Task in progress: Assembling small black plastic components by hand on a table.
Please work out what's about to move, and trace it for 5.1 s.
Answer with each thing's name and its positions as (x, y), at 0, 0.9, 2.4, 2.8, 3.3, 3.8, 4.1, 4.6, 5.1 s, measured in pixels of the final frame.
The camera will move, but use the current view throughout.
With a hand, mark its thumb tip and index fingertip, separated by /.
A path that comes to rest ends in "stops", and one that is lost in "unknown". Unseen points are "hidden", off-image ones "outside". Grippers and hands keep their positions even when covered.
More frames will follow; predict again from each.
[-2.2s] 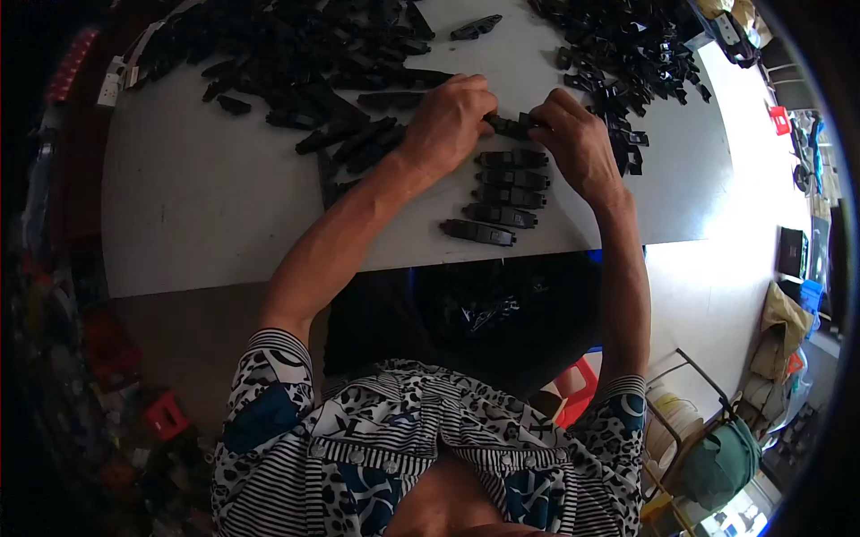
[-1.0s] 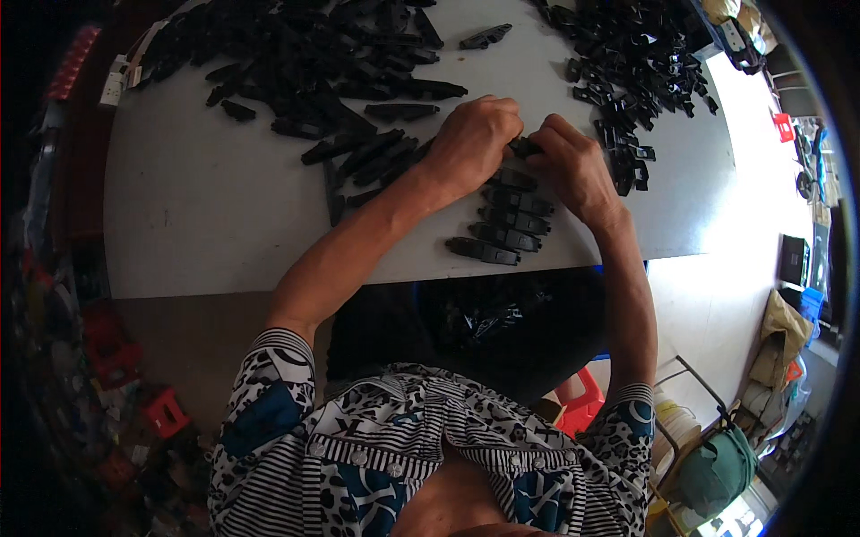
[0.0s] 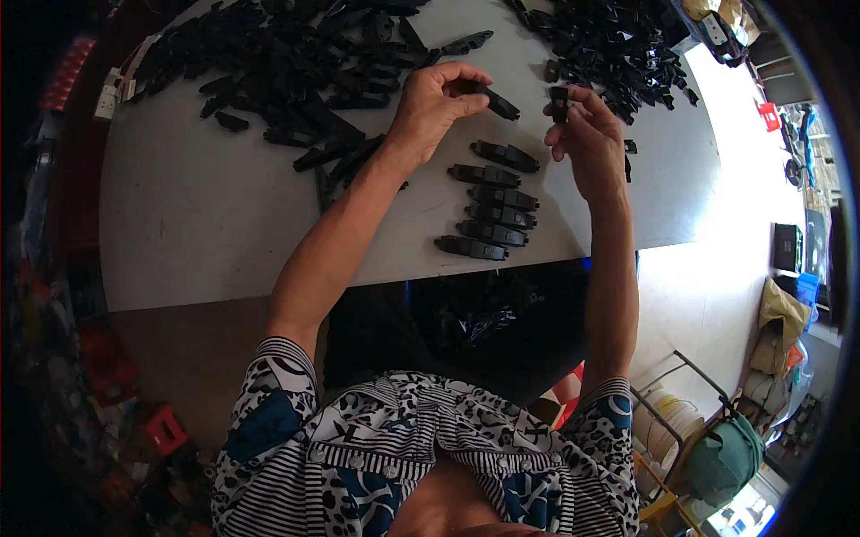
long black plastic housing: (489, 98) (492, 123) (494, 144) stops
long black plastic housing: hidden hidden (491, 95) (506, 90) (510, 107) (506, 115) (508, 132) stops
long black plastic housing: (466, 43) (466, 43) (466, 43) (466, 43) (466, 43) (466, 43) (486, 38) (495, 63) (489, 83)
small black plastic clip: (558, 103) (514, 124) hidden hidden hidden hidden hidden hidden hidden
small black plastic clip: hidden hidden hidden hidden hidden hidden (560, 69) (550, 72) (537, 86)
left hand: (488, 102)/(495, 83) (473, 126)/(478, 107) (491, 96)/(502, 70) (488, 110)/(486, 87) (485, 107)/(488, 97) (486, 112)/(492, 107) (481, 86)/(470, 81) (478, 60)/(496, 41) (481, 87)/(484, 76)
right hand: (569, 106)/(559, 93) (518, 132)/(522, 119) (531, 112)/(532, 98) (519, 113)/(526, 91) (538, 110)/(542, 98) (518, 129)/(523, 116) (558, 76)/(570, 76) (555, 78)/(549, 68) (525, 101)/(531, 85)

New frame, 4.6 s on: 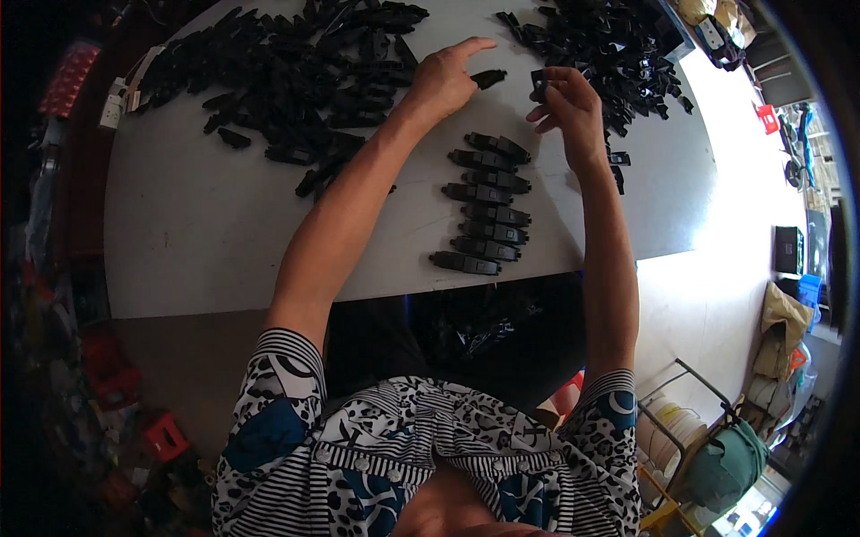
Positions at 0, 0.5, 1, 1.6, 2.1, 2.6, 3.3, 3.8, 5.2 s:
long black plastic housing: (485, 79) (480, 100) (481, 110) (491, 144) hidden hidden hidden hidden hidden
long black plastic housing: hidden hidden hidden hidden (365, 197) (406, 207) (458, 220) (451, 237) (453, 247)
long black plastic housing: hidden hidden hidden hidden (390, 161) (390, 161) (390, 161) (390, 161) (434, 148)
small black plastic clip: (540, 86) (528, 100) (509, 109) hidden hidden hidden hidden hidden hidden
small black plastic clip: hidden hidden hidden hidden hidden (584, 162) (522, 205) (487, 223) hidden
small black plastic clip: hidden hidden hidden hidden hidden hidden (557, 173) (557, 173) (540, 178)
left hand: (470, 76)/(487, 56) (472, 102)/(475, 92) (461, 112)/(466, 101) (465, 139)/(465, 142) (461, 308)/(474, 286) (397, 218)/(401, 193) (454, 236)/(449, 212) (437, 238)/(435, 220) (429, 156)/(427, 139)
right hand: (545, 91)/(539, 82) (516, 115)/(522, 99) (511, 117)/(512, 105) (498, 145)/(498, 132) (523, 315)/(523, 302) (585, 175)/(598, 163) (512, 215)/(507, 193) (490, 228)/(489, 210) (542, 169)/(542, 151)

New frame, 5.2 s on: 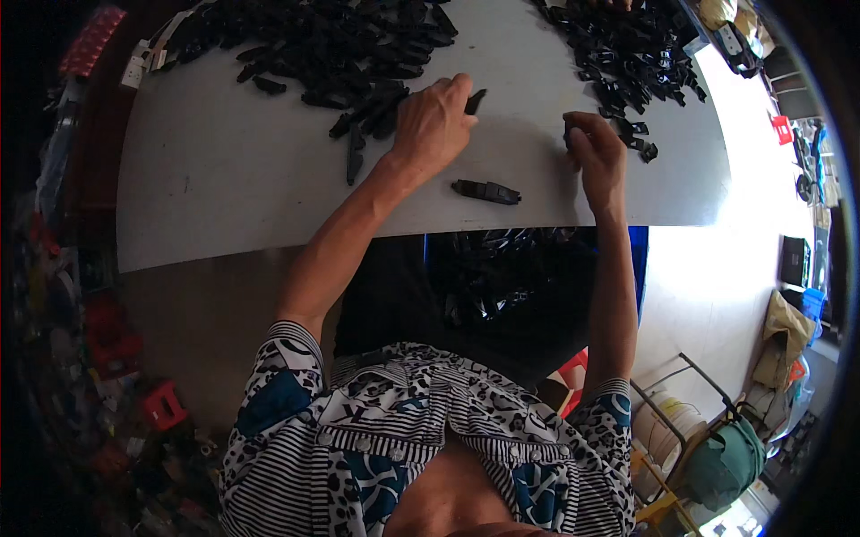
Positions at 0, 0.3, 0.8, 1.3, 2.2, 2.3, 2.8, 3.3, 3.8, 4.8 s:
long black plastic housing: (485, 192) (485, 192) (485, 192) (485, 192) (485, 192) (485, 192) (485, 192) (485, 192) (502, 207) hidden
long black plastic housing: (473, 102) (488, 135) (478, 141) (480, 145) (489, 146) (490, 146) (488, 154) (495, 152) (509, 198) hidden
small black plastic clip: (570, 137) (545, 136) (503, 138) (494, 143) (504, 146) (504, 145) hidden hidden hidden hidden
left hand: (465, 113)/(464, 97) (488, 136)/(496, 119) (466, 149)/(467, 131) (475, 153)/(477, 138) (476, 159)/(476, 141) (477, 159)/(477, 142) (472, 164)/(477, 146) (473, 155)/(482, 137) (522, 219)/(500, 189) (486, 249)/(489, 221)
right hand: (570, 133)/(570, 118) (535, 142)/(528, 126) (511, 149)/(515, 136) (505, 155)/(508, 142) (526, 155)/(525, 146) (525, 155)/(524, 146) (515, 163)/(518, 152) (509, 168)/(513, 148) (507, 218)/(520, 192) (551, 261)/(552, 237)

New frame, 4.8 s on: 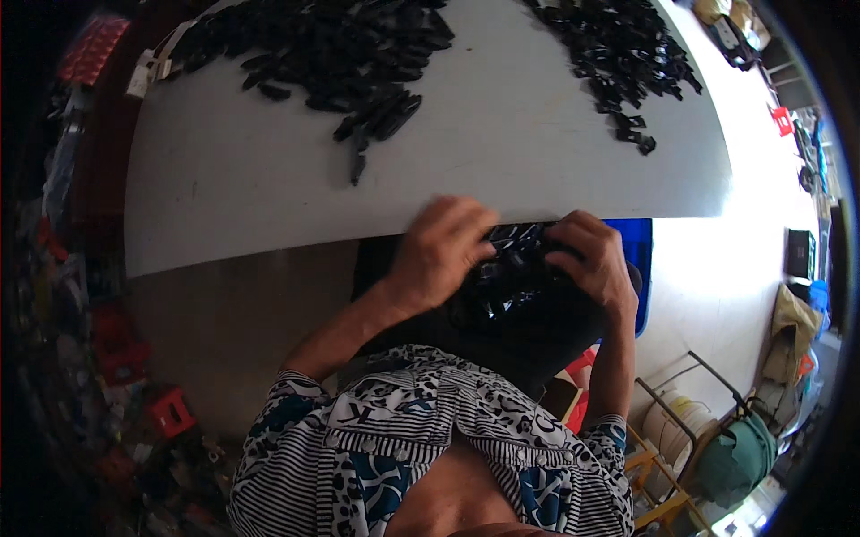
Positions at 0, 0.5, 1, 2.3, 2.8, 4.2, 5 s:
long black plastic housing: (399, 118) (424, 116) (462, 138) (477, 162) (480, 186) stops
long black plastic housing: (357, 158) (357, 158) (357, 158) (357, 158) hidden (486, 139) (489, 148)
small black plastic clip: hidden (618, 132) (578, 147) hidden hidden hidden hidden
small black plastic clip: hidden hidden hidden (591, 141) (593, 147) (545, 126) hidden
left hand: (487, 244)/(489, 217) (417, 142)/(414, 121) (435, 126)/(457, 109) (454, 170)/(458, 152) (379, 137)/(355, 124) (470, 151)/(474, 130) (480, 154)/(481, 142)
right hand: (553, 255)/(553, 231) (620, 146)/(620, 125) (579, 156)/(576, 136) (505, 170)/(509, 162) (593, 155)/(589, 134) (536, 145)/(531, 130) (507, 156)/(511, 148)

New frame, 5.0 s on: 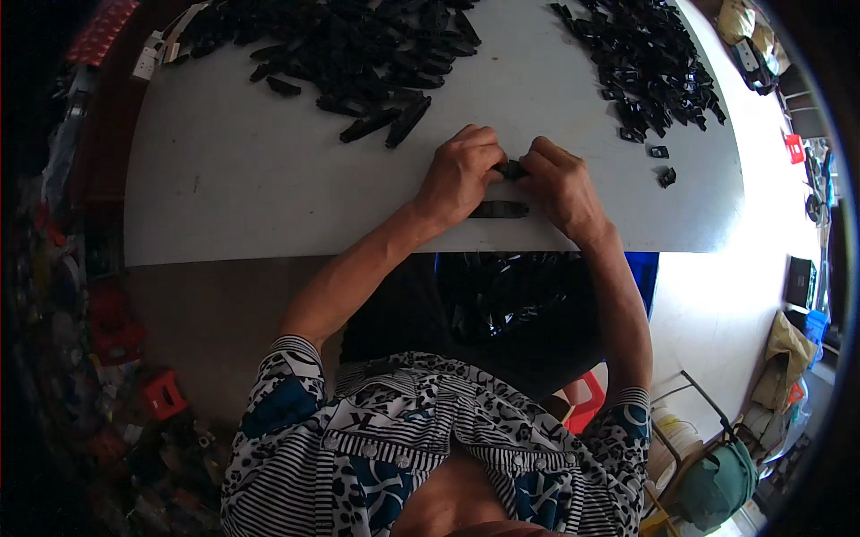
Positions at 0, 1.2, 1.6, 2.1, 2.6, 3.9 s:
long black plastic housing: (508, 169) (518, 187) stops
long black plastic housing: (408, 121) (492, 131) (496, 130) (498, 138) (504, 134) (509, 171)
small black plastic clip: (666, 176) (587, 140) (559, 118) (525, 127) hidden hidden
left hand: (498, 173)/(500, 161) (483, 143)/(486, 114) (501, 150)/(505, 125) (485, 149)/(484, 129) (486, 143)/(487, 127) (470, 163)/(478, 142)
right hand: (526, 179)/(531, 171) (584, 145)/(584, 132) (556, 120)/(547, 104) (520, 140)/(525, 121) (528, 146)/(529, 135) (567, 168)/(567, 156)

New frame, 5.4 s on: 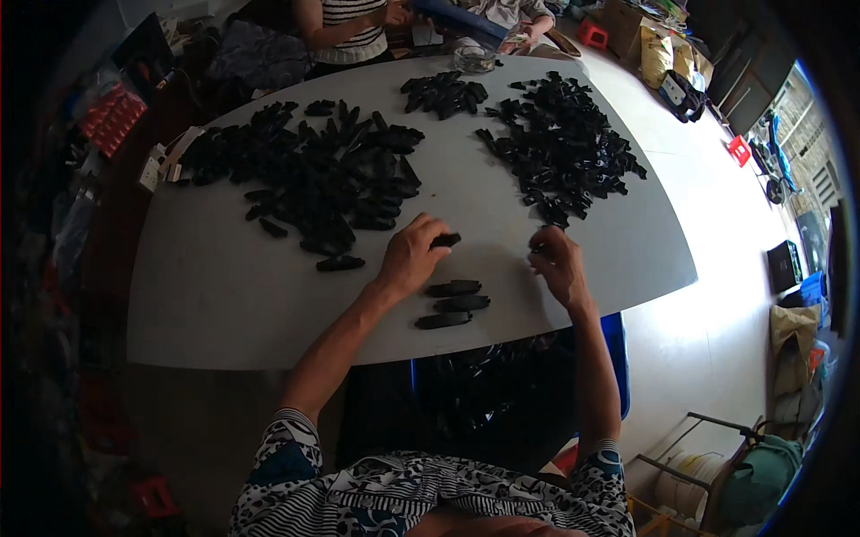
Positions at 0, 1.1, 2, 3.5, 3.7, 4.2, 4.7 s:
long black plastic housing: (443, 240) (439, 246) (447, 249) (446, 275) stops
long black plastic housing: (340, 263) (340, 263) (340, 263) (450, 239) (446, 241) (453, 252) (451, 271)
small black plastic clip: (540, 250) (484, 244) (473, 245) hidden hidden hidden hidden
small black plastic clip: hidden hidden hidden (486, 218) (466, 228) hidden hidden
left hand: (443, 252)/(447, 234) (432, 246)/(435, 230) (437, 255)/(437, 243) (440, 243)/(441, 222) (433, 249)/(433, 228) (444, 257)/(442, 247) (374, 225)/(373, 225)
right hand: (532, 261)/(534, 248) (488, 252)/(488, 239) (478, 252)/(474, 241) (481, 225)/(483, 207) (470, 237)/(475, 225) (464, 256)/(467, 248) (526, 170)/(523, 164)

